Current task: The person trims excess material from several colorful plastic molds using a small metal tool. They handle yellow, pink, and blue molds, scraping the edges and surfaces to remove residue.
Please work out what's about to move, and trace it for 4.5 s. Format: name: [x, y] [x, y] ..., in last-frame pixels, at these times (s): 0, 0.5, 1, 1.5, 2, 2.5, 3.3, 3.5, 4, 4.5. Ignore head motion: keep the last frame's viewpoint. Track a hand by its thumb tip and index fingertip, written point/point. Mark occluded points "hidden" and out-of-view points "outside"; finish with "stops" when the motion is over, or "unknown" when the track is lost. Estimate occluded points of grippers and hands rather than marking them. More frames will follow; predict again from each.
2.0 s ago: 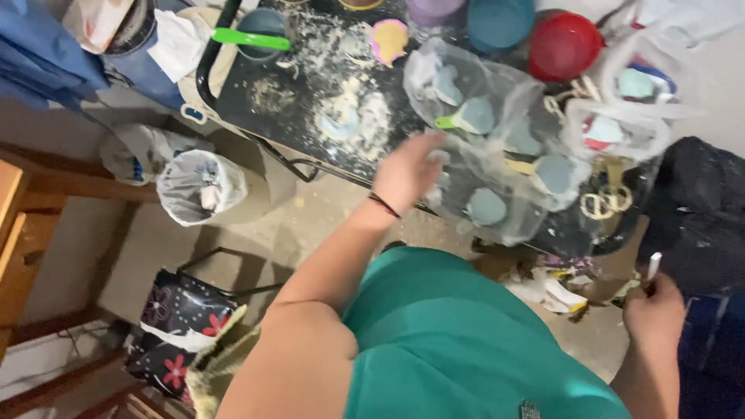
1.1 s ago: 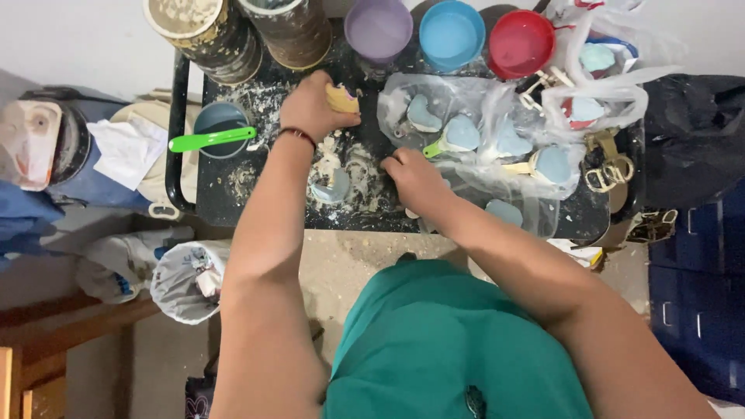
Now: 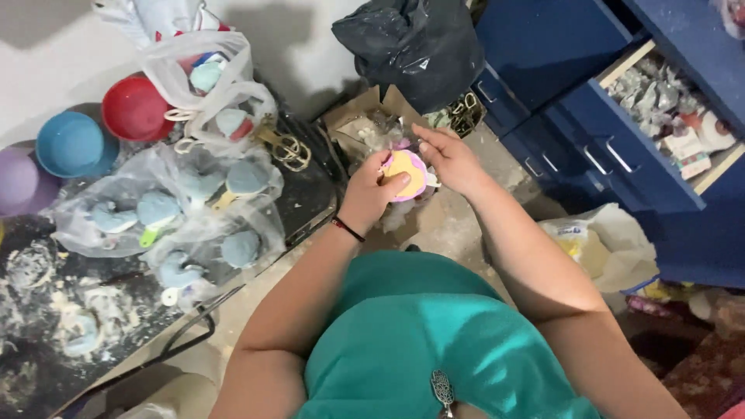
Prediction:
yellow plaster dental cast: [402, 173] [440, 155] [434, 137] [434, 132] [433, 128] [439, 114] [420, 130] [407, 119] stops
pink dental impression mold: [412, 177] [440, 177] [432, 158] [430, 153] [426, 149] [434, 133] [432, 125] [419, 119] [415, 109] [414, 109]
perforated metal impression tray: [426, 178] hidden hidden hidden hidden hidden hidden [435, 125] [427, 102] hidden
left hand: [410, 173]/[391, 155] [416, 153]/[422, 153] [405, 122]/[418, 134] [420, 121]/[422, 137] [408, 115]/[407, 138] [412, 122]/[406, 113] [428, 150]/[418, 120] [415, 131]/[402, 115] [417, 128]/[404, 109] [414, 131]/[405, 115]
right hand: [422, 146]/[416, 129] [446, 131]/[434, 133] [448, 116]/[430, 119] [450, 115]/[440, 121] [450, 115]/[437, 119] [457, 114]/[454, 113] [446, 105]/[438, 112] [459, 102]/[448, 116] [433, 109]/[425, 112] [435, 117]/[430, 132]

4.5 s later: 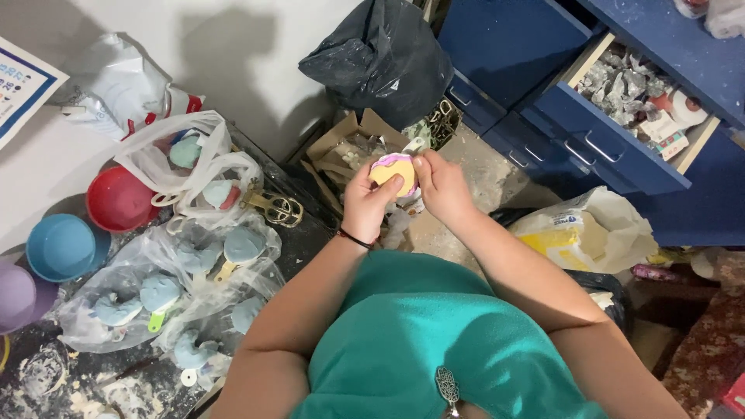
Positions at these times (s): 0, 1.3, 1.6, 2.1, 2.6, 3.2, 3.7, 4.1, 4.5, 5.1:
yellow plaster dental cast: [393, 175] [388, 167] [378, 164] [393, 178] [401, 188] [402, 179] [403, 160] [427, 165] [431, 170] [419, 158]
pink dental impression mold: [399, 162] [405, 161] [398, 162] [405, 169] [415, 182] [440, 175] [470, 173] [465, 197] [460, 202] [455, 189]
perforated metal impression tray: hidden [397, 138] [398, 138] [430, 170] [441, 184] [472, 168] [465, 159] hidden hidden hidden
left hand: [401, 175]/[389, 158] [387, 163]/[381, 153] [381, 163]/[368, 148] [430, 193]/[394, 142] [428, 204]/[415, 157] [397, 184]/[409, 146] [409, 167]/[404, 148] [434, 170]/[427, 151] [438, 165]/[435, 156] [421, 152]/[421, 142]
right hand: [419, 158]/[417, 170] [431, 152]/[413, 162] [415, 159]/[405, 154] [425, 159]/[415, 178] [425, 171]/[415, 181] [460, 155]/[454, 173] [479, 154]/[472, 135] [445, 160]/[445, 182] [443, 169]/[445, 193] [441, 151]/[425, 150]

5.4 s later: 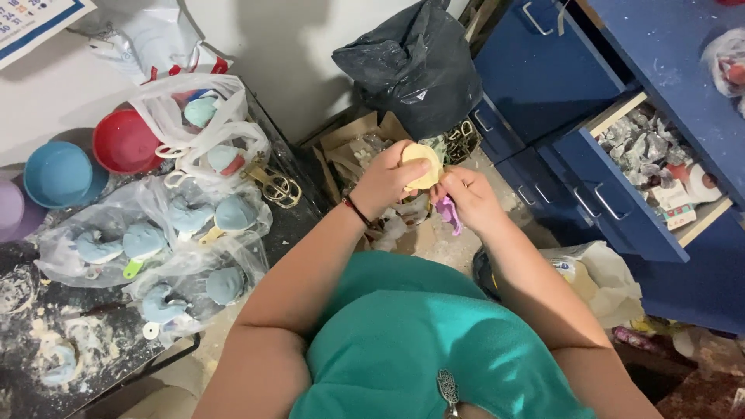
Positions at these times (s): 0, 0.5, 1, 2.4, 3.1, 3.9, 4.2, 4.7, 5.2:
yellow plaster dental cast: [421, 165] [408, 151] [411, 145] outside outside stops
pink dental impression mold: [448, 212] [437, 208] [426, 204] [302, 285] outside [75, 385] [227, 326] [401, 247] [441, 222]
perforated metal impression tray: hidden hidden hidden hidden hidden [96, 411] [225, 356] [285, 306] [343, 259]
small dark-handled knife: hidden hidden hidden hidden hidden [155, 347] [292, 332] [455, 271] [474, 244]
left hand: [430, 163]/[428, 152] [411, 143]/[406, 138] [411, 145]/[400, 150] [55, 415]/outside outside/[57, 389] [59, 379]/[89, 365] [225, 318]/[251, 321] [409, 243]/[414, 231] [452, 223]/[450, 208]
right hand: [436, 174]/[431, 199] [428, 167]/[419, 170] [413, 168]/[413, 192] [306, 273]/[302, 263] outside [155, 358]/[160, 340] [298, 342]/[307, 327] [462, 283]/[473, 273] [481, 251]/[498, 258]

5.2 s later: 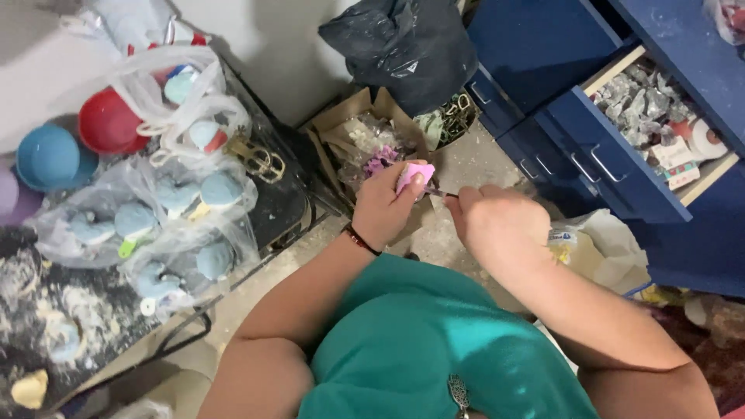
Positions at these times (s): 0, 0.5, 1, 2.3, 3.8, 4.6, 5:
pink dental impression mold: [414, 177] [373, 141] [372, 136] [380, 150] [371, 141] [378, 129] [384, 131]
perforated metal impression tray: [315, 215] [368, 168] [366, 160] hidden [382, 119] [377, 104] [372, 101]
small dark-handled knife: [447, 196] [409, 163] [404, 162] [406, 149] hidden [398, 141] [405, 148]
left hand: [424, 175]/[424, 163] [368, 122]/[383, 134] [363, 115]/[395, 122] [369, 134]/[392, 129] [379, 118]/[402, 104] [359, 107]/[389, 75] [365, 94]/[383, 78]
right hand: [455, 202]/[471, 208] [410, 170]/[424, 169] [403, 163]/[400, 180] [387, 153]/[398, 141] [400, 131]/[413, 133] [379, 145]/[400, 154] [387, 148]/[402, 156]

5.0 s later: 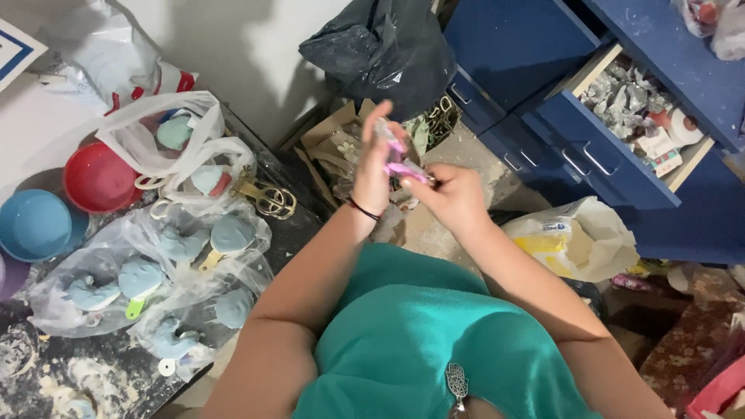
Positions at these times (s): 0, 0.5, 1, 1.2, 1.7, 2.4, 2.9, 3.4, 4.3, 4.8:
pink dental impression mold: [400, 163] [368, 159] [373, 161] [383, 153] [387, 150] [386, 155] [396, 149] [366, 150] [388, 159] [394, 163]
perforated metal impression tray: [385, 134] [372, 138] [379, 141] [389, 134] [394, 131] [389, 132] [397, 127] [368, 124] [392, 129] [385, 134]
small dark-handled knife: [424, 178] [414, 148] [405, 150] [407, 136] [406, 149] [413, 147] [418, 145] [419, 139] [412, 149] [394, 173]
left hand: [381, 130]/[392, 108] [360, 127]/[386, 112] [371, 121]/[389, 122] [385, 115]/[401, 122] [390, 116]/[402, 116] [385, 126]/[396, 106] [394, 129]/[407, 97] [358, 121]/[369, 86] [389, 133]/[403, 98] [380, 141]/[395, 93]
right hand: [406, 180]/[421, 185] [418, 147]/[412, 140] [411, 153]/[412, 151] [418, 143]/[419, 139] [418, 155]/[425, 159] [393, 168]/[403, 181] [399, 145]/[405, 148] [408, 149]/[414, 126] [393, 170]/[426, 161] [391, 177]/[398, 203]

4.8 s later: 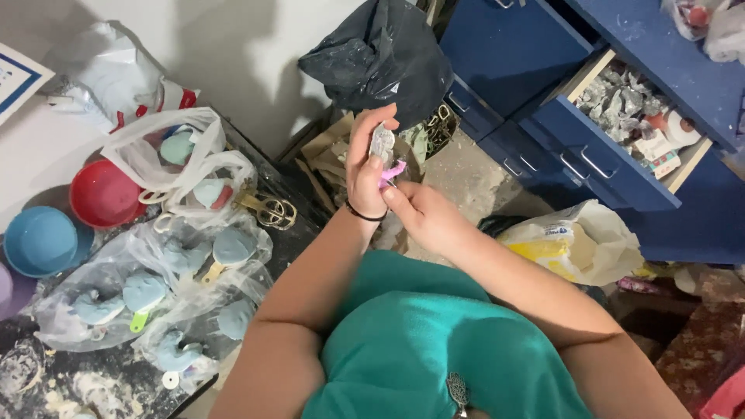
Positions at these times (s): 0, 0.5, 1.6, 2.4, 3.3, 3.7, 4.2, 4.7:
pink dental impression mold: [392, 173] [403, 172] [389, 151] hidden hidden hidden hidden hidden
perforated metal impression tray: [382, 145] [395, 151] [377, 146] [382, 158] [381, 140] [390, 145] [388, 138] [387, 131]
small dark-handled knife: [392, 183] [418, 175] [405, 150] hidden [410, 152] [412, 135] [409, 131] [414, 128]
left hand: [376, 153]/[390, 105] [383, 145]/[402, 97] [340, 141]/[374, 129] [348, 146]/[370, 145] [364, 124]/[397, 108] [371, 119]/[404, 102] [371, 116]/[400, 95] [372, 109]/[400, 90]
right hand: [389, 187]/[397, 212] [406, 182]/[438, 190] [408, 160]/[416, 157] [396, 173]/[420, 186] [421, 161]/[420, 157] [421, 144]/[415, 139] [416, 141]/[415, 138] [426, 138]/[418, 138]

